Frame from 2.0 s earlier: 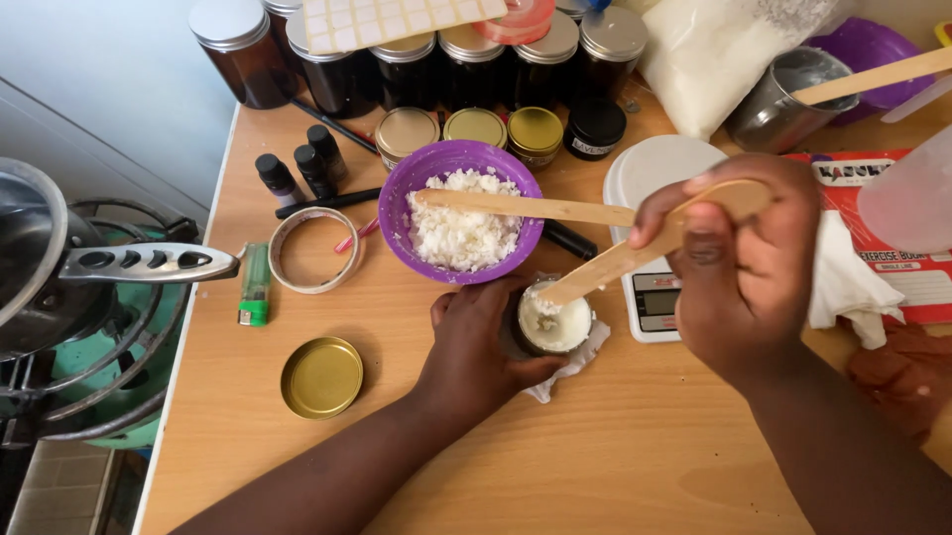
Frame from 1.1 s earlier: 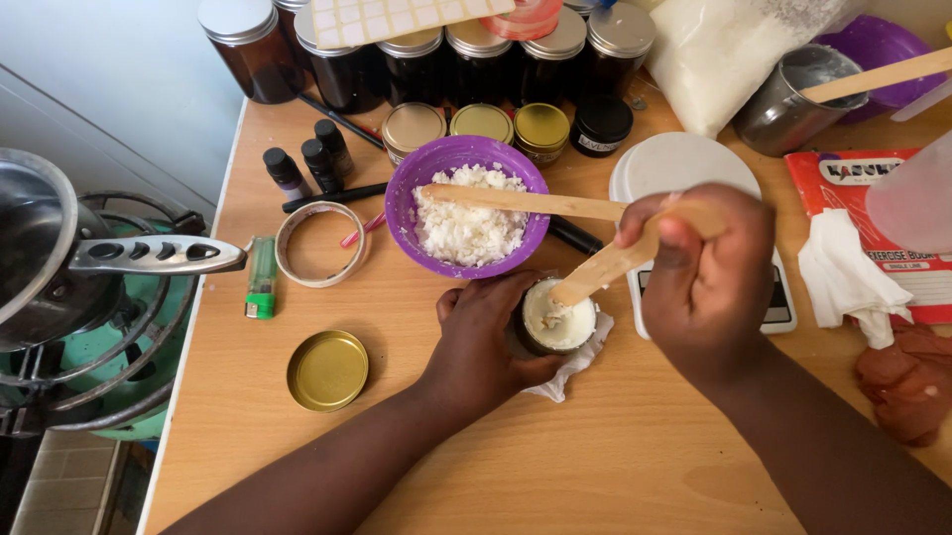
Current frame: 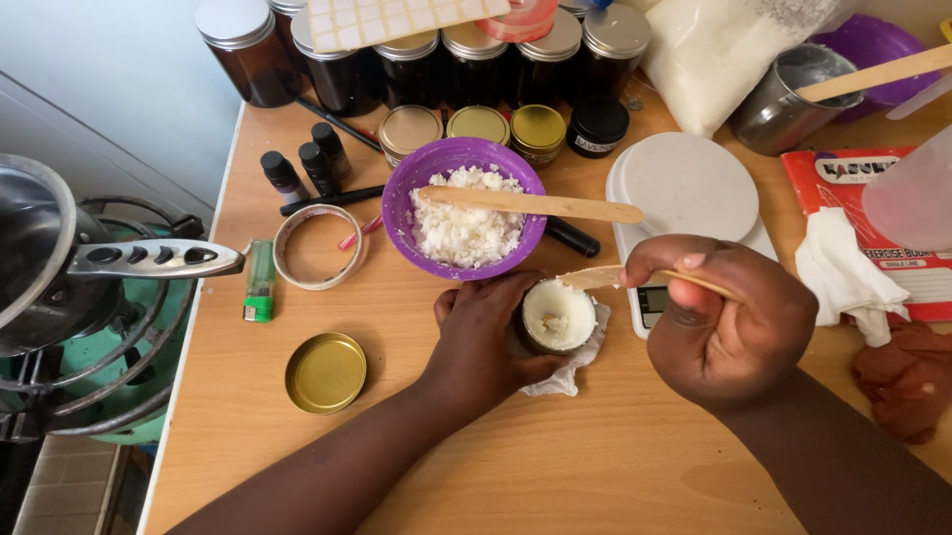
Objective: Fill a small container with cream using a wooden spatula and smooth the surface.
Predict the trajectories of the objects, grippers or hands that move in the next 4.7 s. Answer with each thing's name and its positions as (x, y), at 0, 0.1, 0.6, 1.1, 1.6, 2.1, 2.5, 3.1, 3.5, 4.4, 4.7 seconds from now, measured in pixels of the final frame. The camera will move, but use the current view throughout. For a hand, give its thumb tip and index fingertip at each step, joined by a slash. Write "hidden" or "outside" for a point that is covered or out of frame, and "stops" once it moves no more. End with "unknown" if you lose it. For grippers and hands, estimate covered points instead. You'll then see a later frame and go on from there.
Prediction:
wide wooden spatula: (650, 276) (651, 277) (653, 271) (658, 266) (660, 259) (663, 254) (668, 249) (666, 254) (639, 254) (634, 305) (652, 271)
right hand: (686, 281)/(693, 264) (687, 283)/(694, 266) (693, 271)/(700, 254) (692, 262)/(696, 243) (700, 250)/(697, 235) (698, 241)/(697, 223) (705, 231)/(707, 216) (695, 220)/(746, 171) (626, 257)/(604, 249) (613, 301)/(600, 283) (633, 266)/(614, 254)

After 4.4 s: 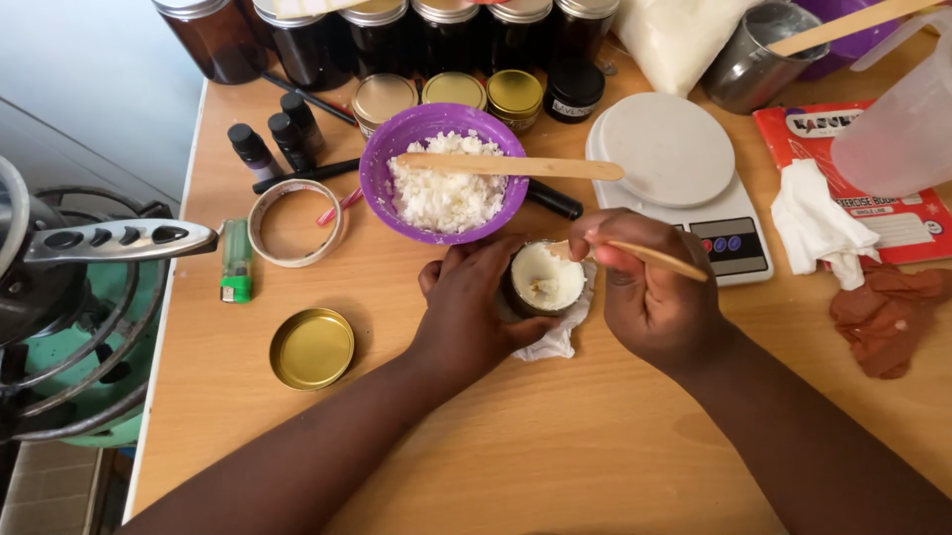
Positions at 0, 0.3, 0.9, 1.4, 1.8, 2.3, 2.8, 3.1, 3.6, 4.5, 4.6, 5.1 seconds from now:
wide wooden spatula: (622, 250) (638, 215) (637, 188) (635, 193) (646, 204) (645, 246) (634, 266) (643, 245) (646, 259) (646, 250) (642, 245) (639, 245)
right hand: (601, 247)/(587, 231) (619, 210)/(598, 202) (632, 174)/(616, 175) (628, 183)/(615, 181) (635, 204)/(627, 198) (622, 249)/(611, 234) (601, 271)/(592, 256) (627, 250)/(616, 234) (622, 263)/(611, 249) (634, 254)/(615, 233) (626, 246)/(610, 228) (635, 249)/(610, 229)

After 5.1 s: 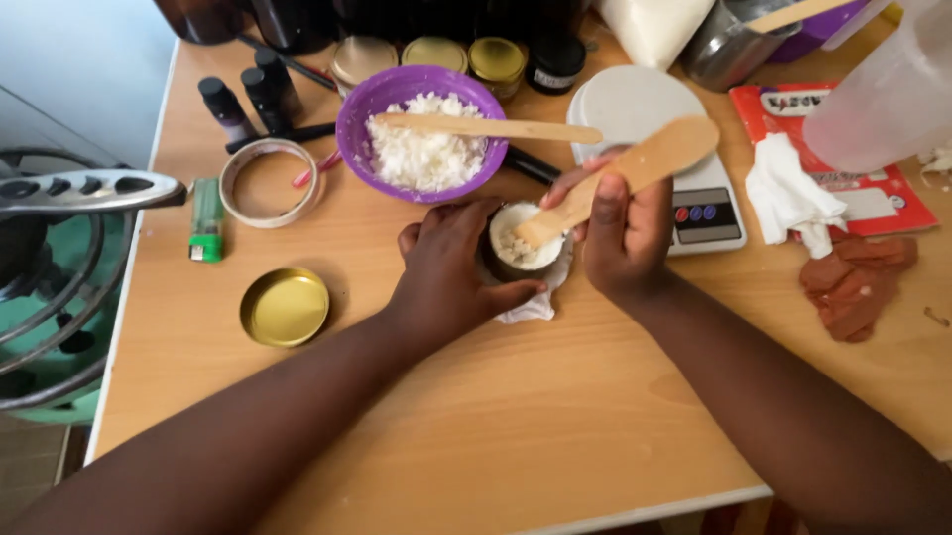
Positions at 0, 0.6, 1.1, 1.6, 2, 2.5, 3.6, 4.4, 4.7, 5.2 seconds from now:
wide wooden spatula: (617, 180) (640, 134) (653, 127) (662, 136) (623, 172) (616, 155) (639, 135) (609, 164) (611, 156) (620, 136)
left hand: (540, 293)/(503, 202) (539, 284)/(506, 202) (550, 292)/(520, 202) (554, 274)/(524, 202) (554, 279)/(527, 197) (553, 274)/(523, 195) (549, 278)/(524, 193) (552, 277)/(522, 199) (550, 277)/(521, 200) (548, 288)/(518, 190)
right hand: (613, 182)/(589, 168) (631, 140)/(623, 122) (641, 120)/(658, 84) (651, 136)/(670, 111) (592, 174)/(607, 148) (600, 147)/(608, 131) (637, 124)/(641, 105) (597, 157)/(599, 140) (603, 143)/(602, 118) (613, 126)/(627, 88)

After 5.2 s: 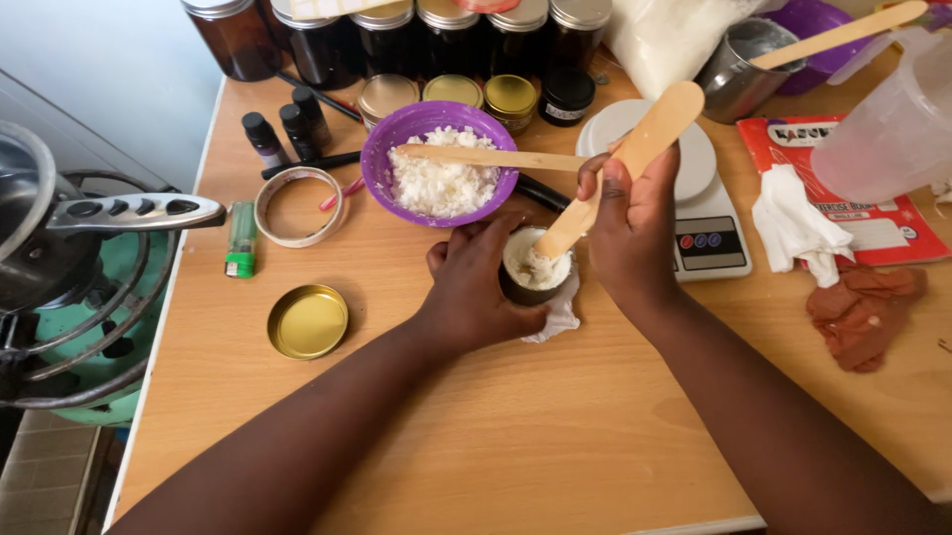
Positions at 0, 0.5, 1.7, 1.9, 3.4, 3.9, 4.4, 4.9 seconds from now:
wide wooden spatula: (620, 171) (641, 178) (619, 201) (622, 198) (650, 175) (661, 204) (629, 215) (624, 192)
right hand: (614, 162)/(626, 127) (629, 175)/(640, 149) (606, 197)/(598, 178) (609, 193)/(602, 175) (648, 174)/(638, 154) (637, 212)/(640, 183) (607, 212)/(604, 197) (614, 185)/(603, 173)

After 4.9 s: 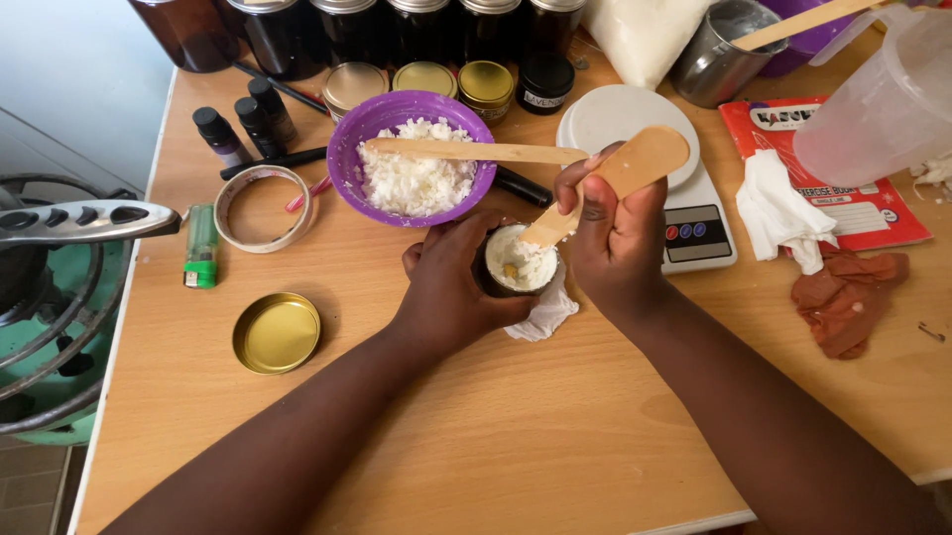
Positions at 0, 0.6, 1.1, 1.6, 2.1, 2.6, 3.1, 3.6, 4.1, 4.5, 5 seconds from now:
wide wooden spatula: (605, 187) (607, 169) (637, 165) (604, 208) (598, 188) (602, 169) (602, 161) (617, 164) (601, 174) (635, 153) (679, 160)
right hand: (594, 180)/(583, 167) (599, 159)/(590, 152) (631, 163)/(625, 141) (578, 207)/(566, 190) (582, 184)/(578, 174) (590, 163)/(584, 154) (593, 154)/(589, 139) (610, 157)/(609, 144) (607, 159)/(601, 151) (637, 145)/(633, 134) (651, 167)/(661, 152)

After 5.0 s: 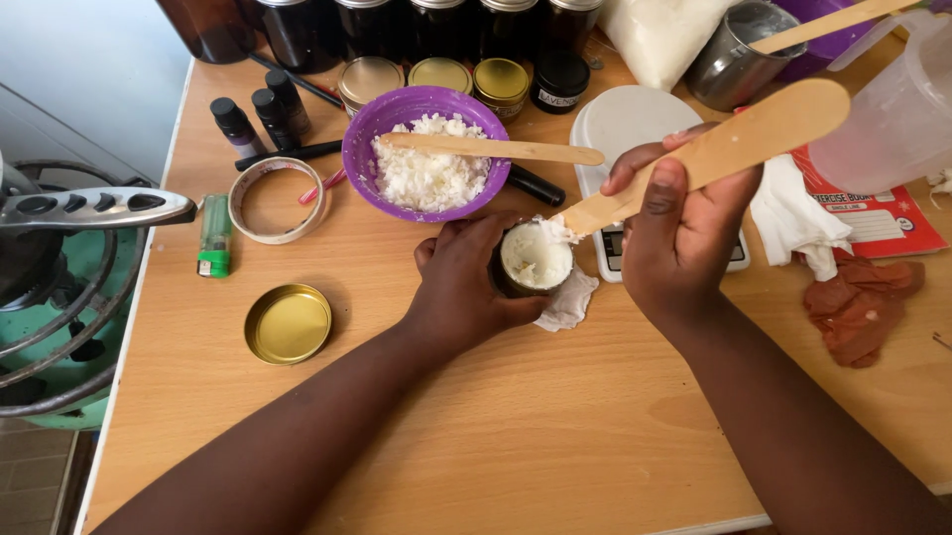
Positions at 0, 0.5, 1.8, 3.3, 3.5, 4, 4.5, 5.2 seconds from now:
wide wooden spatula: (699, 160) (681, 168) (641, 179) (667, 180) (650, 208) (640, 185) (626, 165) (675, 160)
left hand: (547, 303)/(530, 225) (548, 306)/(526, 222) (544, 306)/(527, 216) (545, 303)/(522, 203) (544, 304)/(526, 208) (541, 303)/(527, 215) (542, 302)/(525, 215) (551, 309)/(522, 207)
right hand: (670, 166)/(681, 152) (649, 175)/(659, 162) (612, 183)/(611, 168) (639, 184)/(630, 170) (603, 208)/(601, 189) (608, 182)/(602, 171) (606, 162)/(599, 155) (645, 160)/(644, 148)

